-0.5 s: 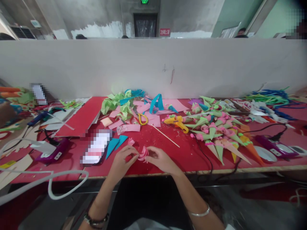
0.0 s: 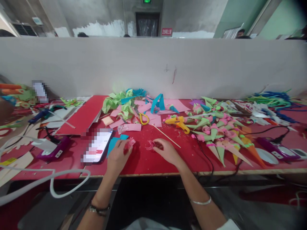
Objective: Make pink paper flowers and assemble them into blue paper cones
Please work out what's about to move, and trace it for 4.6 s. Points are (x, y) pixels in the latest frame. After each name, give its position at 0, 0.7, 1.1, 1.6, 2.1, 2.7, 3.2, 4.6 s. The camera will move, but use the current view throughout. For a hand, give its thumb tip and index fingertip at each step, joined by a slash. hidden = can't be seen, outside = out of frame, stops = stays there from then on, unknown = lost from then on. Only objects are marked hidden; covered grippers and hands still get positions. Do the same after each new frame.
curled pink paper petals: (131, 143) (139, 151) (141, 148) (144, 150) (151, 149) (162, 145) stops
left hand: (130, 146)/(130, 140) (134, 150)/(139, 149) (135, 152)/(140, 149) (139, 151)/(143, 152) (145, 153)/(149, 154) (146, 147)/(146, 145) (147, 148)/(150, 149) (146, 148)/(149, 144)
right hand: (153, 148)/(151, 143) (143, 151)/(140, 143) (142, 153)/(140, 142) (149, 151)/(145, 145) (156, 150)/(150, 145) (168, 144)/(167, 146) (166, 144)/(165, 146) (169, 142)/(166, 141)

